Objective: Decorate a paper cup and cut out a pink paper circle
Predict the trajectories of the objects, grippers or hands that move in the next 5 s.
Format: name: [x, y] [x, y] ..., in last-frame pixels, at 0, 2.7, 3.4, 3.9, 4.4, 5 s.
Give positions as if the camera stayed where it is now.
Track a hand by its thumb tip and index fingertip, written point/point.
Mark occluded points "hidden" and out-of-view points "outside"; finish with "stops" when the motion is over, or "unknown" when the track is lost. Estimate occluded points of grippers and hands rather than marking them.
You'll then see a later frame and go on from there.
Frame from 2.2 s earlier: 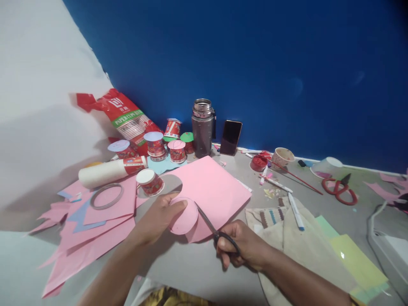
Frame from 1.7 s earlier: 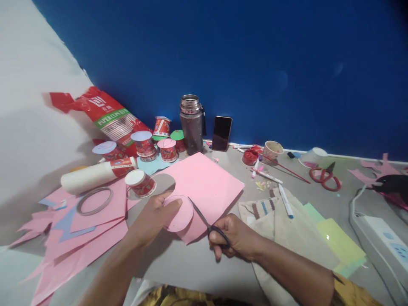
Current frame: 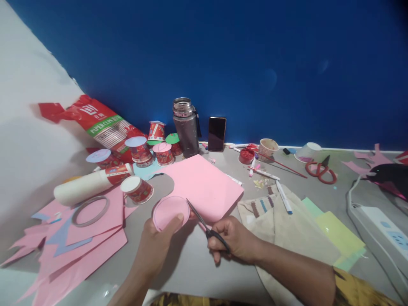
pink paper circle: [171, 213] [171, 203] [173, 217] stops
large pink paper sheet: [203, 186] [207, 189] [203, 193] [203, 194] stops
left hand: [182, 212]/[181, 215] [182, 195]/[181, 197] [177, 197]/[172, 198] [181, 198]/[176, 200] [183, 197]/[177, 203] [184, 198]/[178, 204]
right hand: [204, 245]/[215, 250] [199, 254]/[211, 250] [196, 258]/[211, 252] [200, 261]/[210, 255] [201, 258]/[211, 254] [201, 258]/[211, 254]

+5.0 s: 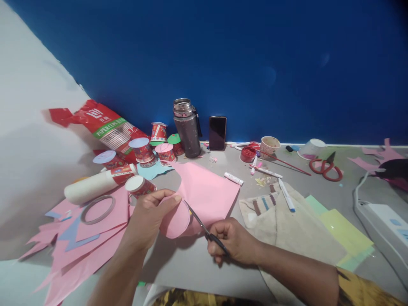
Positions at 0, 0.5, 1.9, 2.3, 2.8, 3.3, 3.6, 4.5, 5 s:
left hand: [185, 195]/[179, 201] [184, 196]/[178, 201] [182, 196]/[177, 203] [183, 198]/[176, 207] [181, 198]/[175, 205] [178, 206]/[177, 202] [176, 201]/[174, 209] stops
right hand: [201, 253]/[212, 250] [202, 252]/[212, 251] [201, 254]/[214, 251] [200, 256]/[216, 253] [200, 256]/[214, 252] [200, 257]/[212, 252] [200, 256]/[212, 253] [201, 262]/[213, 254] [201, 260]/[214, 254]

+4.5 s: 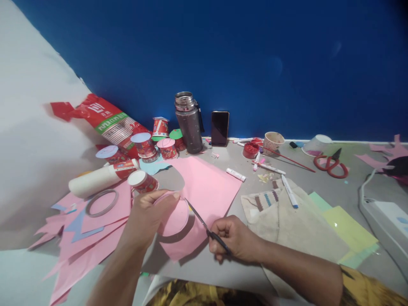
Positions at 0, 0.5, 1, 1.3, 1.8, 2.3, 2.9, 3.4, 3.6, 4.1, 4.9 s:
pink paper circle: [171, 214] [172, 215] [171, 217] [170, 217] [172, 218] [173, 219] [173, 219] [173, 219] [173, 219] [173, 215] [172, 224]
left hand: [180, 194]/[177, 203] [180, 195]/[178, 202] [180, 196]/[176, 205] [180, 196]/[176, 206] [182, 196]/[177, 207] [184, 196]/[179, 206] [183, 196]/[179, 207] [184, 198]/[181, 208] [185, 200]/[181, 208] [182, 201]/[181, 198] [184, 208]/[182, 207]

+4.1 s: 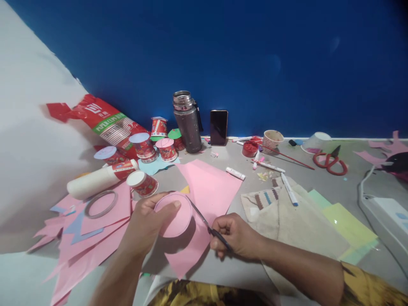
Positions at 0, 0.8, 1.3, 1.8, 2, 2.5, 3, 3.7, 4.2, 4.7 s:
black-handled scissors: [210, 229] [211, 233] [211, 234] [211, 234] [211, 233] [211, 234] [210, 237] [212, 222] [221, 209] [220, 212]
pink paper circle: [173, 215] [172, 224] [173, 225] [174, 226] [175, 225] [173, 226] [170, 231] [172, 225] [191, 213] [191, 213]
left hand: [182, 201]/[181, 198] [183, 208]/[182, 207] [186, 209]/[184, 209] [186, 209]/[185, 209] [187, 207]/[186, 209] [186, 209]/[183, 215] [184, 217]/[181, 222] [183, 209]/[181, 221] [204, 200]/[198, 208] [204, 202]/[200, 209]
right hand: [204, 251]/[217, 244] [204, 255]/[217, 247] [206, 257]/[217, 248] [205, 257]/[218, 249] [205, 256]/[218, 247] [205, 258]/[218, 249] [204, 259]/[217, 252] [208, 240]/[219, 242] [222, 224]/[224, 227] [222, 227]/[227, 229]

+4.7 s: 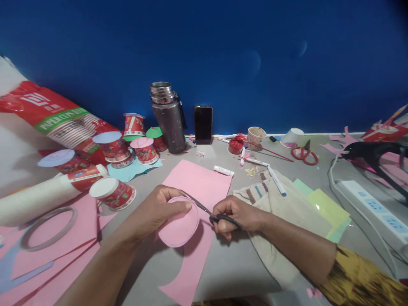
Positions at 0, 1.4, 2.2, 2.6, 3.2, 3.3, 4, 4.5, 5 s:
black-handled scissors: [212, 215] [217, 191] [224, 181] [222, 187] [222, 184] [224, 183] [223, 180] [220, 187] [212, 197]
pink paper circle: [178, 222] [193, 206] [200, 197] [205, 197] [205, 205] [205, 210] [198, 201] [197, 197] [187, 209]
left hand: [194, 206]/[189, 215] [194, 191]/[184, 200] [197, 191]/[188, 198] [206, 202]/[201, 203] [206, 214]/[205, 207] [208, 221]/[209, 211] [210, 210]/[205, 207] [211, 200]/[209, 194] [200, 197]/[190, 202]
right hand: [217, 232]/[220, 233] [211, 215]/[211, 206] [213, 197]/[217, 192] [210, 206]/[217, 197] [211, 207]/[218, 197] [211, 204]/[217, 194] [213, 196]/[215, 193] [203, 210]/[212, 197] [204, 218]/[214, 214]

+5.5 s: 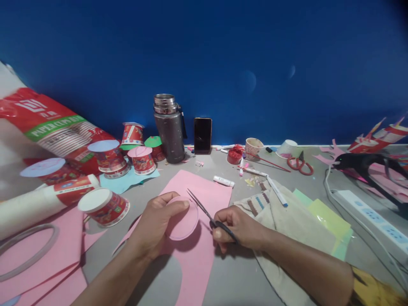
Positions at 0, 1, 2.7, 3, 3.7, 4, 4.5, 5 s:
black-handled scissors: [212, 220] [211, 221] [211, 219] [212, 219] [220, 207] [232, 194] [226, 199] [226, 190]
pink paper circle: [180, 218] [181, 218] hidden hidden [200, 230] [208, 211] [205, 207] [204, 199]
right hand: [209, 246]/[219, 240] [204, 246]/[220, 239] [207, 241]/[220, 237] [206, 242]/[221, 236] [208, 239]/[212, 217] [215, 215]/[221, 202] [212, 224]/[217, 209] [214, 210]/[217, 201]

